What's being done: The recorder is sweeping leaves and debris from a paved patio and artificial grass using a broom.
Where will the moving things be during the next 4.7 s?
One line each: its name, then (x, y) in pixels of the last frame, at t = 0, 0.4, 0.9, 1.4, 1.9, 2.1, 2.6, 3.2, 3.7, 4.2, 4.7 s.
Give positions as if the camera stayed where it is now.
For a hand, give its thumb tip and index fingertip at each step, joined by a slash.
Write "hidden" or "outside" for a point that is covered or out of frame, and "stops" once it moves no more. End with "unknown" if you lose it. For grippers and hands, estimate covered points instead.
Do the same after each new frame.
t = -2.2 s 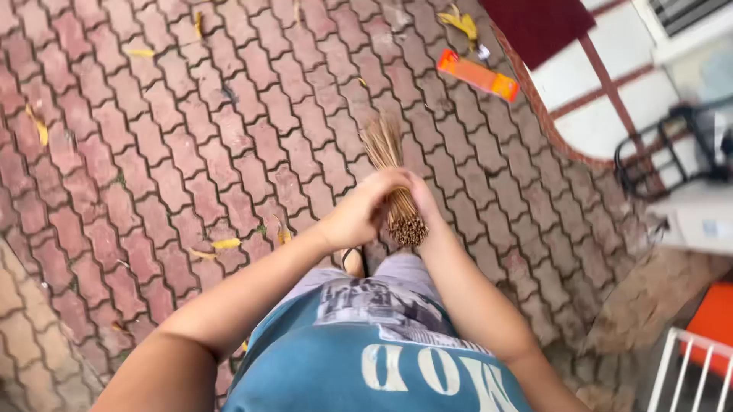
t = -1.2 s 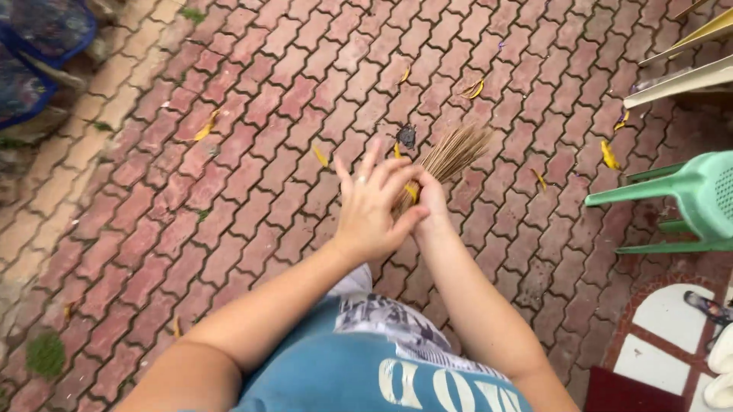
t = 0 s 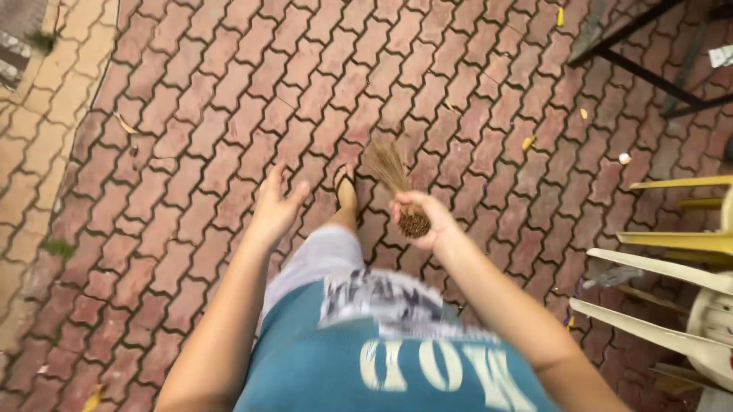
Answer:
stick broom with yellow band: (396, 181) outside outside outside outside outside outside outside outside outside outside
left hand: (308, 179)/(282, 155) outside outside outside outside outside outside outside outside outside outside
right hand: (402, 193)/(399, 196) outside outside outside outside outside outside outside outside outside outside

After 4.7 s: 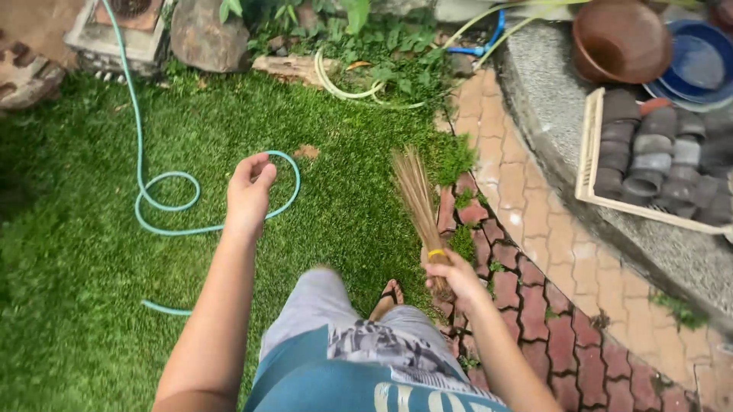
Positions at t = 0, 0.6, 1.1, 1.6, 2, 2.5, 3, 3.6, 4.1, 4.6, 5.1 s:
stick broom with yellow band: (423, 220) (420, 87) (397, 0) (376, 33) (370, 78) (342, 126) (372, 168) (370, 283) (346, 325) (334, 281) (360, 248)
long orange dry leaf: (359, 65) (359, 65) (359, 65) (354, 77) (304, 143) (274, 204) stops
left hand: (272, 167)/(266, 155) (312, 53)/(306, 52) (318, 52)/(317, 64) (326, 46)/(326, 56) (329, 71)/(329, 80) (364, 182)/(361, 188) (417, 284)/(414, 287) (432, 302)/(428, 303) (400, 283)/(396, 284) (401, 285)/(400, 285) (403, 290)/(401, 290)
right hand: (428, 267)/(440, 249) (436, 124)/(443, 107) (430, 22)/(418, 6) outside/(410, 0) (421, 39)/(400, 49) (371, 146)/(368, 144) (394, 195)/(392, 193) (398, 245)/(385, 256) (388, 242)/(362, 259) (382, 236)/(360, 242) (395, 253)/(386, 253)

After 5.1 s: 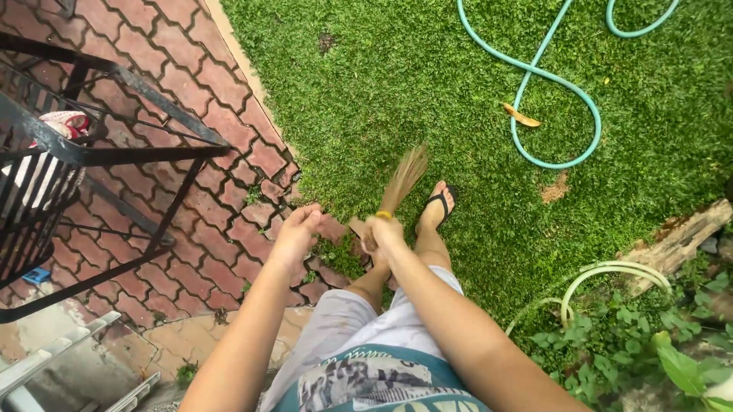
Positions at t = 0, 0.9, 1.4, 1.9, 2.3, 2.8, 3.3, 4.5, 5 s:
stick broom with yellow band: (397, 189) (517, 130) (571, 101) (555, 19) (711, 98) outside (712, 31) outside outside
long orange dry leaf: (521, 116) (526, 121) outside outside stops
left hand: (317, 212)/(321, 207) (330, 180)/(328, 180) (397, 118)/(390, 115) (401, 89)/(396, 91) (495, 17)/(482, 19) outside outside outside outside
right hand: (366, 222)/(374, 210) (487, 184)/(504, 162) (544, 155)/(553, 142) (551, 110)/(565, 83) (646, 118)/(652, 120) (702, 94)/(709, 87) (662, 72)/(665, 69) outside outside

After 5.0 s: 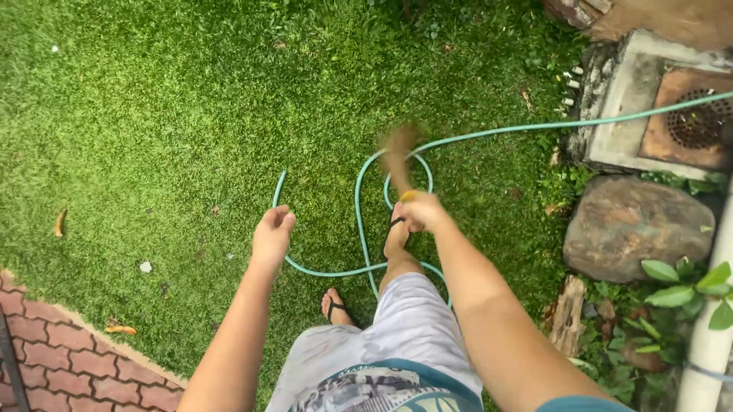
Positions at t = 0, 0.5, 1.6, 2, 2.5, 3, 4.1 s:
stick broom with yellow band: (400, 169) (395, 159) (412, 134) (479, 135) (544, 78) (603, 52) (528, 27)
left hand: (292, 217)/(287, 211) (324, 190)/(321, 185) (416, 89)/(412, 85) (483, 95)/(475, 92) (499, 95)/(489, 95) (523, 76)/(512, 77) (488, 41)/(478, 46)
right hand: (404, 209)/(403, 198) (437, 209)/(428, 186) (480, 190)/(462, 165) (543, 183)/(525, 163) (610, 144)/(599, 114) (642, 126)/(636, 100) (569, 68)/(548, 57)

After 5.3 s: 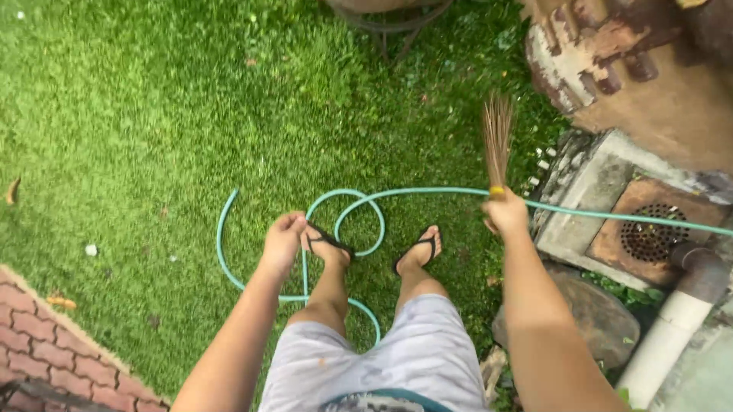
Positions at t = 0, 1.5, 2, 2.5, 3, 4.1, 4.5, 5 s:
stick broom with yellow band: (497, 154) (392, 156) (272, 157) (154, 146) (259, 162) (112, 207) (91, 155) (3, 139)
left hand: (301, 220)/(305, 216) (234, 230)/(241, 226) (175, 241)/(183, 235) (172, 256)/(181, 251) (169, 258)/(179, 254) (152, 249)/(161, 244) (116, 230)/(127, 227) (117, 224)/(126, 222)
right hand: (484, 206)/(495, 186) (363, 196)/(375, 190) (272, 228)/(282, 202) (196, 214)/(204, 189) (259, 231)/(274, 208) (119, 177)/(130, 184) (121, 148)/(127, 149) (49, 124)/(51, 123)

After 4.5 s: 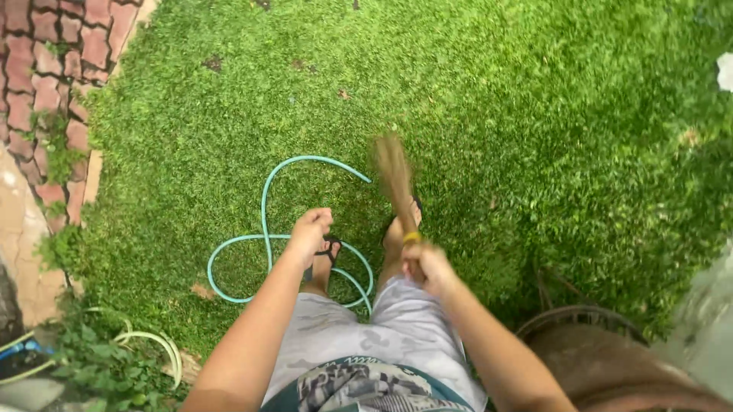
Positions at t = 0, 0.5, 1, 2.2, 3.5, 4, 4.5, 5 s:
stick broom with yellow band: (401, 197) (418, 132) (419, 72) (254, 129) outside outside (33, 140) outside
left hand: (328, 213)/(330, 209) (334, 222)/(336, 216) (300, 231)/(304, 227) (192, 207)/(199, 203) (98, 135)/(105, 136) (83, 142)/(94, 143) (28, 149)/(36, 149) (23, 188)/(37, 189)
right hand: (408, 250)/(407, 246) (431, 203)/(432, 199) (404, 170)/(410, 157) (275, 145)/(281, 144) (156, 66)/(162, 65) (180, 22)/(187, 22) (58, 152)/(65, 153) (37, 30)/(39, 22)

